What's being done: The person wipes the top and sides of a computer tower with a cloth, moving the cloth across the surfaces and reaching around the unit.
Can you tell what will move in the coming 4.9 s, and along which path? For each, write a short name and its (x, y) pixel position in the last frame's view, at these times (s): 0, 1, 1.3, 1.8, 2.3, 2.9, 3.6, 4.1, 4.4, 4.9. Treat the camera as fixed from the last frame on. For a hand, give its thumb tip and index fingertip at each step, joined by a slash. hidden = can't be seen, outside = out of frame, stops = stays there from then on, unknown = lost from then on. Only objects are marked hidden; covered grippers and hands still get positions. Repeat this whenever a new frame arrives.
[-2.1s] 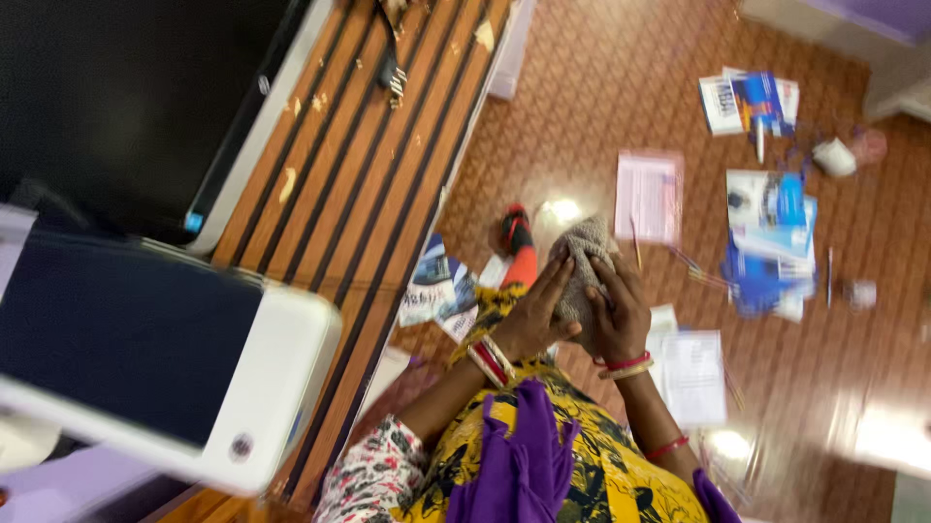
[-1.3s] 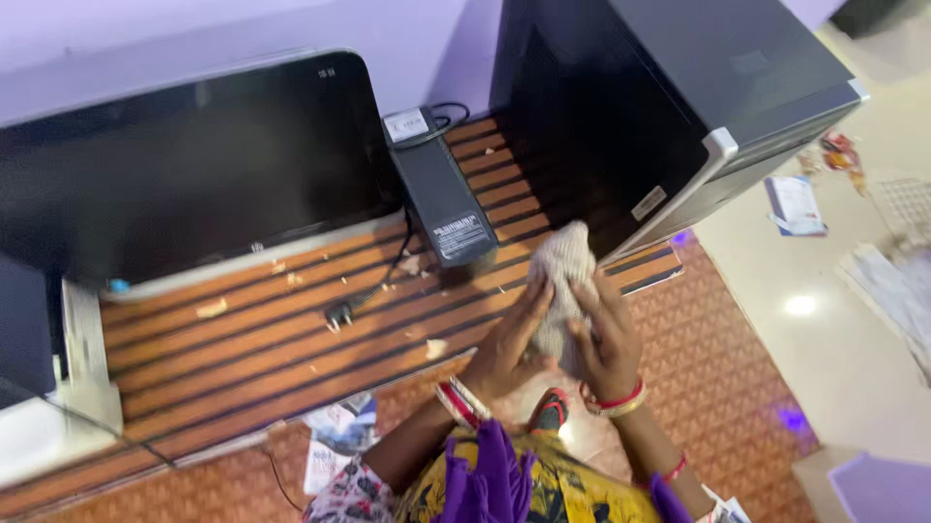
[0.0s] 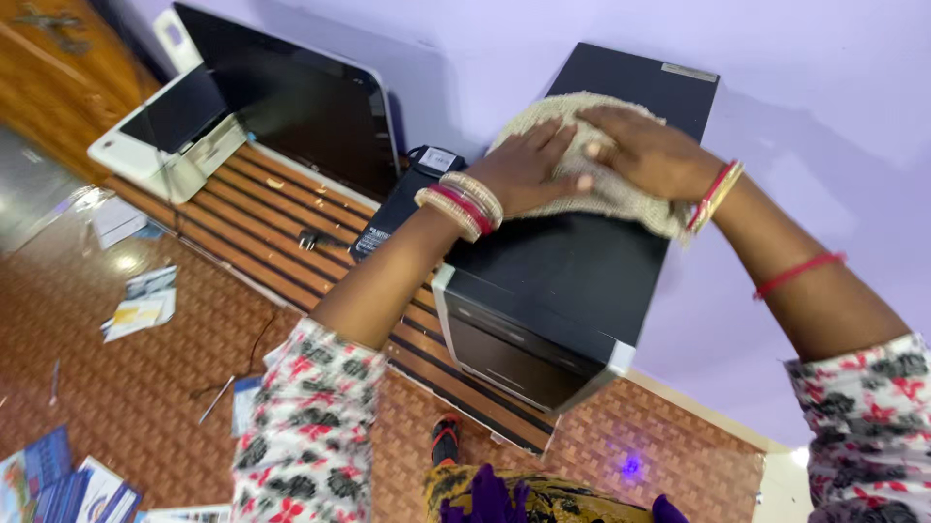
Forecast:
beige knitted cloth: (585, 160) (564, 291) (563, 295) (562, 301) (587, 216) (561, 304) (593, 342) (565, 214) (575, 246) (593, 298)
left hand: (584, 185)/(565, 126) (570, 349)/(541, 249) unknown

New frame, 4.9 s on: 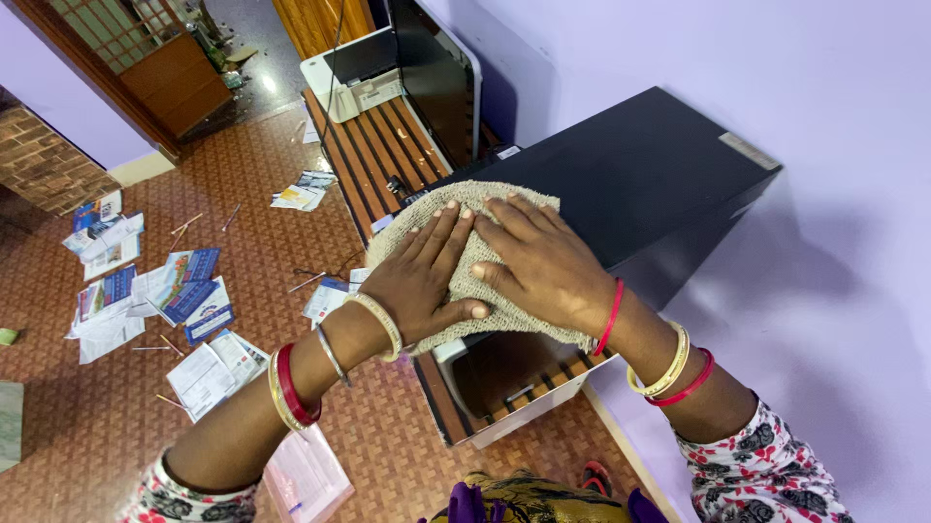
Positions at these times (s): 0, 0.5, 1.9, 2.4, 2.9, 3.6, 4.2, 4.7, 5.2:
beige knitted cloth: (473, 264) (645, 189) (623, 166) (685, 228) (626, 164) (448, 290) (616, 176) (654, 202) (500, 318)
left hand: (489, 315)/(466, 214) (684, 228)/(656, 147) (645, 185)/(618, 120) (720, 290)/(692, 200) (652, 199)/(618, 131) (465, 346)/(430, 252) (633, 206)/(609, 137) (673, 264)/(652, 175) (516, 414)/(493, 315)
right hand: (477, 276)/(481, 221) (671, 171)/(663, 145) (639, 142)/(639, 115) (716, 198)/(705, 173) (632, 131)/(629, 111) (439, 276)/(436, 224) (620, 146)/(612, 120) (673, 180)/(666, 153) (509, 345)/(509, 286)

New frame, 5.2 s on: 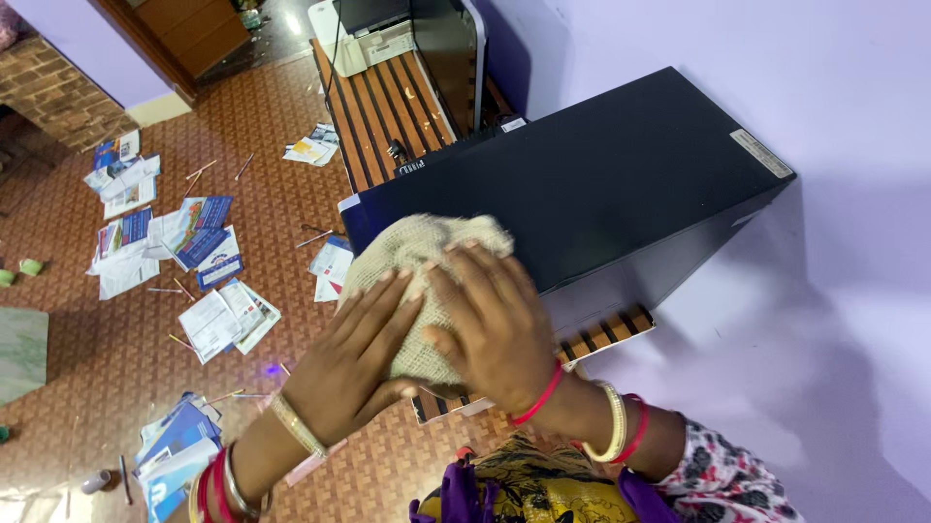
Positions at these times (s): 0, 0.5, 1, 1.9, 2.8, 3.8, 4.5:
beige knitted cloth: (423, 298) (570, 250) (566, 283) (491, 345) (438, 322) (457, 363) (455, 349)
left hand: (431, 399)/(421, 293) (565, 337)/(574, 234) (544, 385)/(564, 315) (490, 369)/(475, 340) (450, 345)/(395, 320) (474, 383)/(427, 360) (469, 366)/(421, 340)
right hand: (424, 328)/(438, 263) (602, 254)/(601, 204) (573, 315)/(601, 274) (505, 364)/(508, 339) (459, 351)/(453, 320) (480, 382)/(470, 362) (471, 367)/(465, 343)

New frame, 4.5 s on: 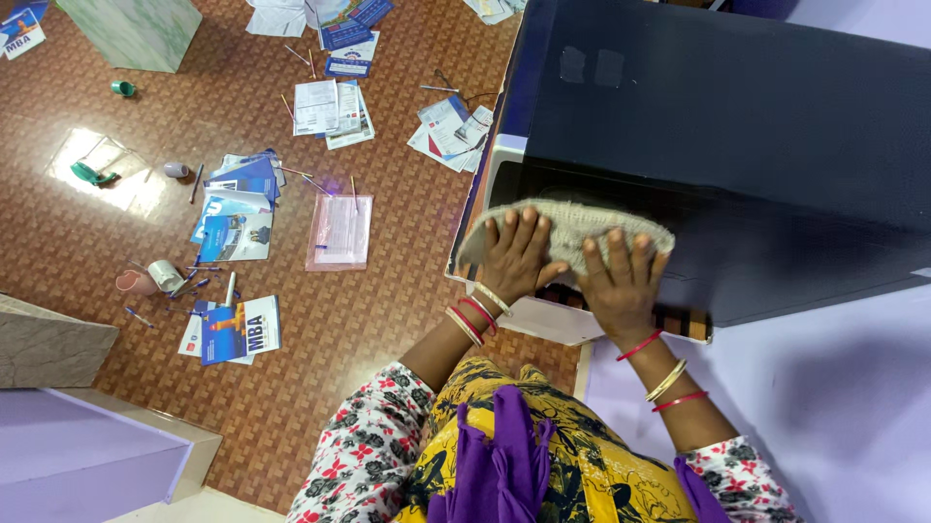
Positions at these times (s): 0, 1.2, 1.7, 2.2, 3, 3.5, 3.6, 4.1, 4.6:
beige knitted cloth: (567, 241) (561, 237) (594, 240) (639, 218) (635, 261) (711, 227) (677, 254) (774, 239) (700, 276)
left hand: (566, 264)/(542, 213) (565, 260)/(530, 213) (591, 266)/(575, 215) (635, 252)/(613, 189) (622, 282)/(617, 236) (682, 256)/(682, 204) (654, 275)/(659, 231) (737, 270)/(751, 216) (670, 295)/(698, 264)
right hand: (568, 266)/(588, 240) (577, 261)/(573, 237) (597, 267)/(617, 236) (662, 243)/(672, 214) (647, 268)/(670, 257) (710, 255)/(769, 234) (680, 278)/(727, 257) (800, 262)/(854, 244) (719, 294)/(762, 280)

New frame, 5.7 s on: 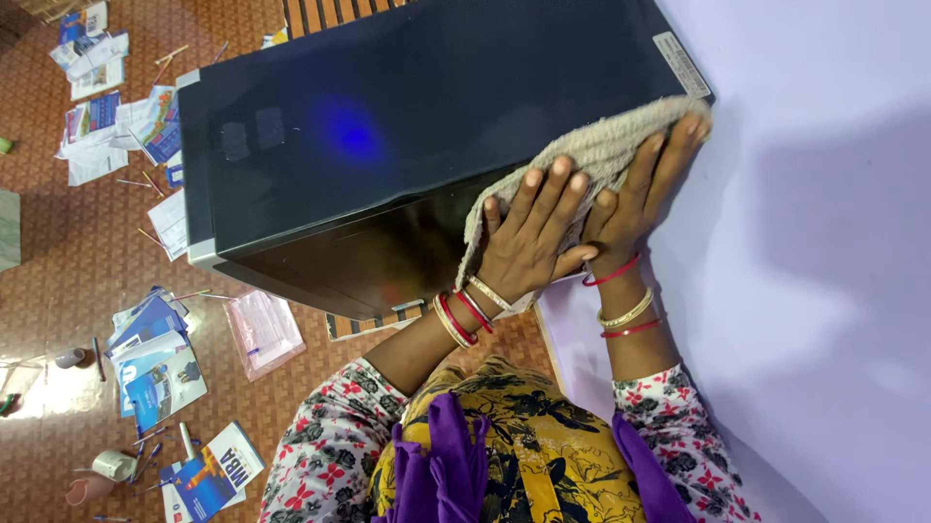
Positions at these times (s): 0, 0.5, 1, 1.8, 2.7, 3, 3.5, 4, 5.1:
beige knitted cloth: (594, 171) (549, 249) (560, 184) (575, 187) (543, 209) (491, 229) (397, 261) (525, 231) (497, 239)
left hand: (596, 246)/(576, 180) (540, 296)/(544, 250) (562, 260)/(541, 190) (576, 261)/(556, 196) (540, 271)/(541, 213) (485, 274)/(484, 230) (399, 298)/(389, 259) (525, 280)/(526, 230) (503, 293)/(495, 236)
right hand: (609, 189)/(656, 132) (559, 257)/(595, 228) (578, 197)/(610, 154) (594, 205)/(626, 160) (563, 222)/(596, 189) (513, 237)/(545, 207) (413, 274)/(437, 245) (552, 232)/(583, 207) (483, 258)/(510, 225)

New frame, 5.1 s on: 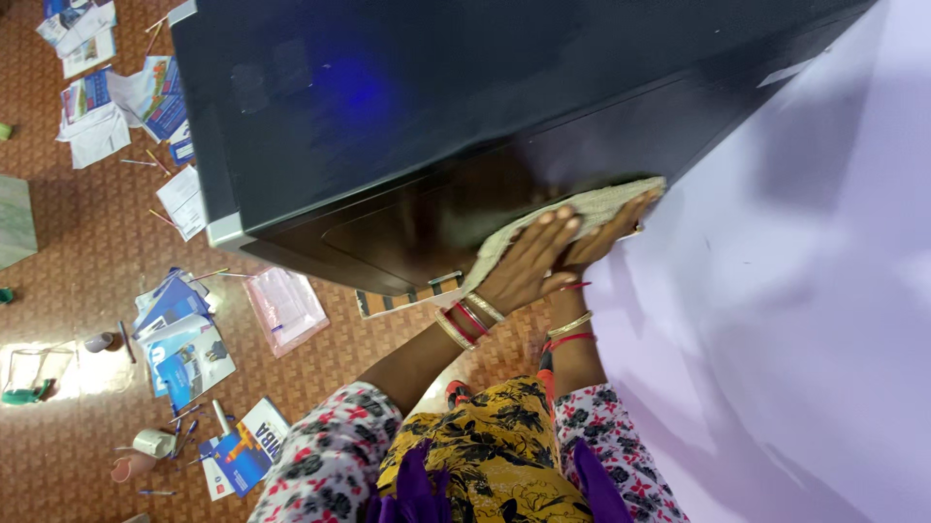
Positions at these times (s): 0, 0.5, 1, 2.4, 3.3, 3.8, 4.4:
beige knitted cloth: (575, 222) (525, 247) (461, 266) (593, 155) (508, 187) (578, 110) (387, 63)
left hand: (576, 280)/(572, 219) (519, 303)/(513, 247) (475, 304)/(448, 260) (603, 237)/(582, 158) (528, 250)/(476, 189) (605, 213)/(571, 122) (489, 163)/(430, 86)
right hand: (561, 242)/(594, 207) (519, 269)/(549, 235) (521, 256)/(553, 218) (644, 168)/(697, 116) (540, 188)/(566, 128) (609, 119)/(667, 46) (314, 51)/(314, 2)

